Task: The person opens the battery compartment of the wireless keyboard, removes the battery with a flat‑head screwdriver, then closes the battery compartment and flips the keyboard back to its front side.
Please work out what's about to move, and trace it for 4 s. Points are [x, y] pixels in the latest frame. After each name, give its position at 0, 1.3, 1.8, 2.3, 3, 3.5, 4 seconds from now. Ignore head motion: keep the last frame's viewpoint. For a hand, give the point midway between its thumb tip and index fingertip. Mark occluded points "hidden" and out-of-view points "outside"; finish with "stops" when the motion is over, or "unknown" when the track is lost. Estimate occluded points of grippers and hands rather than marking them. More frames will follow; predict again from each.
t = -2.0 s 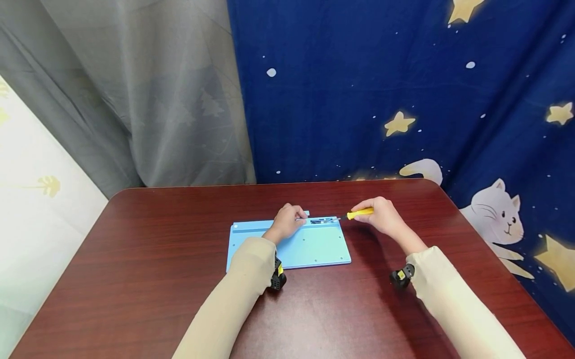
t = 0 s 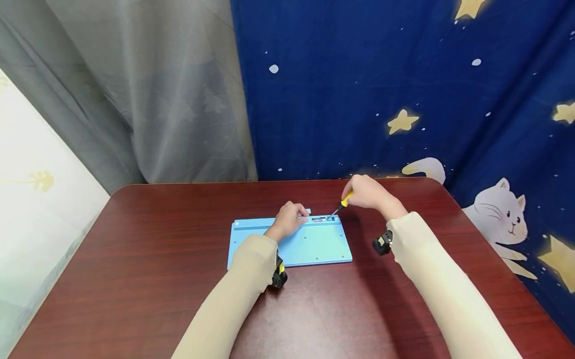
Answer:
yellow-handled screwdriver: [345, 202] [355, 225] [355, 230] [361, 232] [372, 232] [377, 233] [377, 233]
left hand: [303, 218] [303, 218] [314, 219] [316, 220] [323, 218] stops
right hand: [342, 200] [354, 227] [354, 234] [360, 237] [370, 237] stops

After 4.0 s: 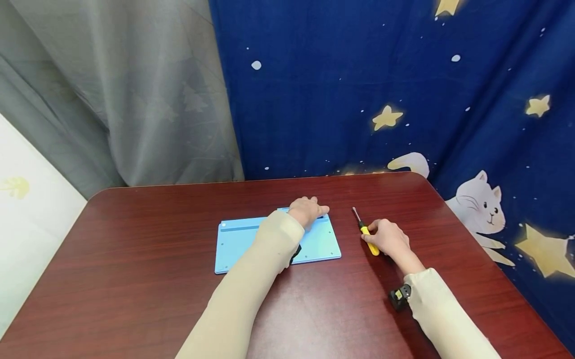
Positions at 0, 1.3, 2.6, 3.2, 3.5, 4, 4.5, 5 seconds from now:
left hand: [312, 218] [310, 214] [311, 213] [311, 214] [311, 214] [307, 217] [306, 214] [304, 209]
right hand: [361, 234] [358, 228] [357, 228] [335, 227] [325, 233] stops

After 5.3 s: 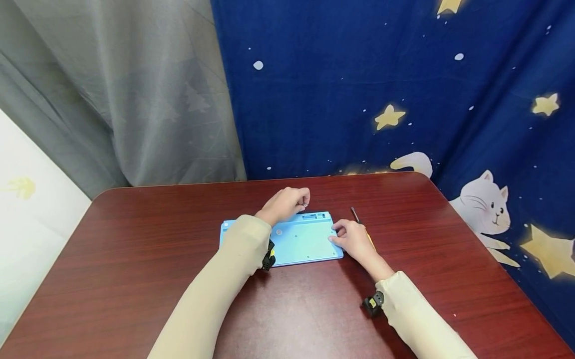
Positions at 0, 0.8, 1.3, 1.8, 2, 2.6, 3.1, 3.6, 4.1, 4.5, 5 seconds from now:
small black and silver battery: [301, 205] [276, 208] [268, 212] [268, 213] [268, 213] [269, 212] [269, 212] hidden hidden hidden hidden
left hand: [300, 207] [274, 207] [264, 211] [264, 212] [265, 212] [265, 211] [266, 209] [277, 216] stops

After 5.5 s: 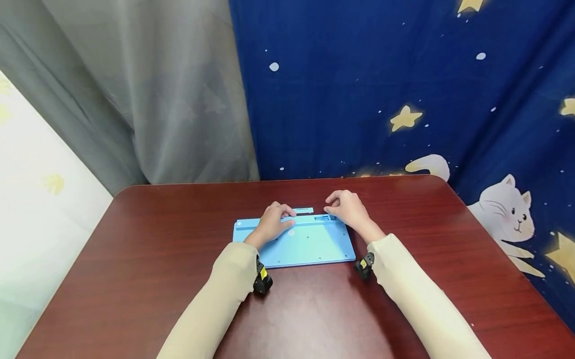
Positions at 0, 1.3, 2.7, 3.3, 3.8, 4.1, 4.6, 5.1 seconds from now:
light blue battery cover: [304, 210] [302, 210] [310, 206] [321, 210] [324, 215] stops
right hand: [321, 206] [294, 209] [303, 206] [315, 209] [317, 214] stops

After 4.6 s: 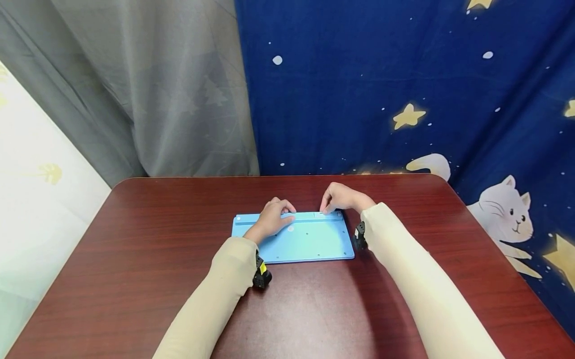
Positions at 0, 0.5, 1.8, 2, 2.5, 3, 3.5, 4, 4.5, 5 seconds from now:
left hand: [289, 216] [289, 215] [289, 216] [289, 215] [277, 215] [249, 225] [233, 238] [233, 239] [231, 238] [228, 234]
right hand: [319, 213] [318, 212] [319, 213] [319, 213] [323, 214] [336, 229] [339, 237] [336, 236] stops

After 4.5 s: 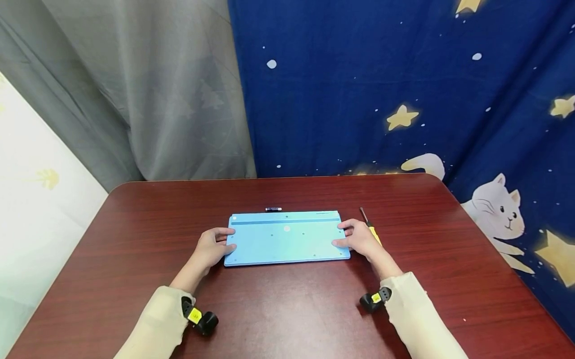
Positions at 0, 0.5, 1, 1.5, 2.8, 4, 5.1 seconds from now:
light blue wireless keyboard: [287, 237] [287, 234] [287, 229] [289, 224] [284, 218] [284, 192] [302, 182]
light blue battery cover: [323, 213] [323, 210] [325, 206] [327, 205] [320, 194] hidden hidden
left hand: [229, 240] [225, 236] [226, 229] [225, 222] [218, 215] [252, 175] [276, 158]
right hand: [332, 236] [331, 231] [334, 228] [337, 225] [306, 234] [302, 212] [308, 199]

